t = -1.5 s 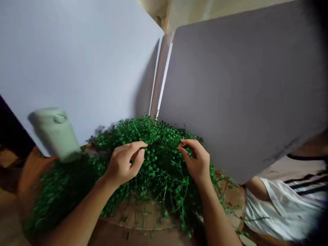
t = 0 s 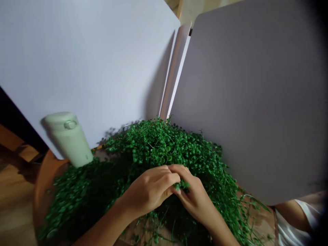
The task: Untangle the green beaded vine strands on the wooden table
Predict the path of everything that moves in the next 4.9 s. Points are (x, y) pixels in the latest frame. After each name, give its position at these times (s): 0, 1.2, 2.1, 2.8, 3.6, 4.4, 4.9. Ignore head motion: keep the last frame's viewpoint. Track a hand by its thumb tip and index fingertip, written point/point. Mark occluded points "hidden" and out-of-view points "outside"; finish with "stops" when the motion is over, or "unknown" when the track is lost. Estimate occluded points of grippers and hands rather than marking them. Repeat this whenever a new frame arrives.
green beaded vine strand: (179, 185) (171, 183) (177, 195) (161, 173) (175, 182) (173, 194) (172, 200)
left hand: (176, 187)/(179, 186) (173, 174)/(168, 183) (85, 137)/(101, 145) (117, 144)/(123, 133) outside/(177, 209) (173, 192)/(160, 205) (150, 164)/(136, 183)
right hand: (171, 186)/(166, 171) (167, 188)/(166, 192) (191, 205)/(190, 211) (175, 179)/(172, 178) (188, 182)/(182, 184) (176, 194)/(172, 197) (177, 210)/(173, 217)

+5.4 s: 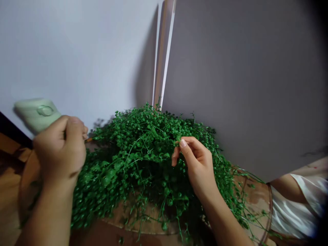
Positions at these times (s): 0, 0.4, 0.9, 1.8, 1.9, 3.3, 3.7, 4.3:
green beaded vine strand: (159, 154) (159, 154) (155, 163) (152, 162) (152, 162) (160, 156) (153, 169) (156, 166)
right hand: (180, 141)/(176, 147) (178, 141)/(175, 148) (160, 163)/(159, 166) (158, 167)/(158, 163) (157, 167)/(157, 163) (186, 148)/(186, 147) (161, 162)/(157, 162) (160, 165)/(157, 172)

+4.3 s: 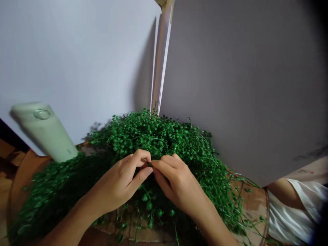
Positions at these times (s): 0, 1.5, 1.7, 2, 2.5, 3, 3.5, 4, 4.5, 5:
green beaded vine strand: (151, 169) (144, 170) (142, 170) (141, 168) (150, 168) (147, 168) (146, 168) (158, 171) (148, 167) (152, 181)
right hand: (155, 169)/(152, 176) (170, 156)/(172, 141) (171, 154)/(168, 151) (169, 155)/(165, 152) (156, 169)/(151, 169) (155, 170)/(148, 168) (153, 169)/(148, 176) (182, 146)/(173, 145) (178, 156)/(170, 133) (156, 169)/(147, 151)

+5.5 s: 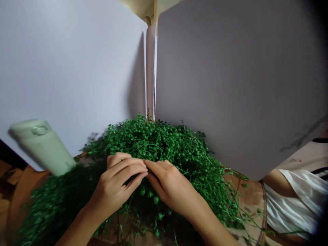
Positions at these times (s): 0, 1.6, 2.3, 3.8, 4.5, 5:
green beaded vine strand: (147, 183) (137, 167) (141, 165) (141, 174) (140, 179) (139, 189)
left hand: (142, 169)/(145, 171) (109, 155)/(107, 154) unknown
right hand: (146, 174)/(140, 167) (159, 157)/(153, 152) (169, 149)/(167, 143) (143, 179)/(144, 179) (145, 187)/(150, 191) (139, 198)/(150, 192)

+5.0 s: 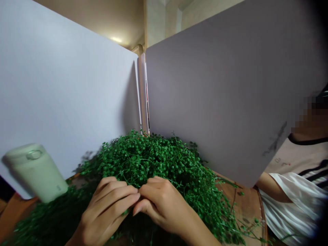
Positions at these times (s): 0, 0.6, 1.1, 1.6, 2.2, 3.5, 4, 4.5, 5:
green beaded vine strand: (131, 207) (119, 214) (122, 205) (144, 175) (144, 195) (126, 209) (126, 210) (138, 187) (142, 182)
left hand: (130, 198)/(137, 199) (116, 207)/(118, 218) unknown
right hand: (129, 215)/(143, 209) (120, 219)/(116, 192) (131, 201)/(128, 199) (152, 178)/(145, 177) (148, 187)/(138, 195) (122, 222)/(125, 193) (125, 218)/(117, 206) (142, 186)/(136, 172) (146, 178)/(149, 175)

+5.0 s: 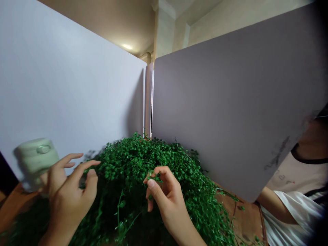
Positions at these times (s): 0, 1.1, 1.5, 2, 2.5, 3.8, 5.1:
green beaded vine strand: (143, 184) (133, 195) (136, 189) (135, 192) (134, 190) (129, 198) (135, 207)
left hand: (93, 168)/(96, 164) (131, 194)/(131, 191) (131, 189)/(133, 188) (131, 189)/(131, 190) (133, 189)/(132, 186) (132, 194)/(133, 200) (132, 199)/(128, 212)
right hand: (148, 181)/(150, 178) (135, 201)/(129, 200) (140, 195)/(133, 196) (141, 199)/(132, 195) (140, 196)/(128, 189) (138, 203)/(123, 192) (143, 201)/(132, 202)

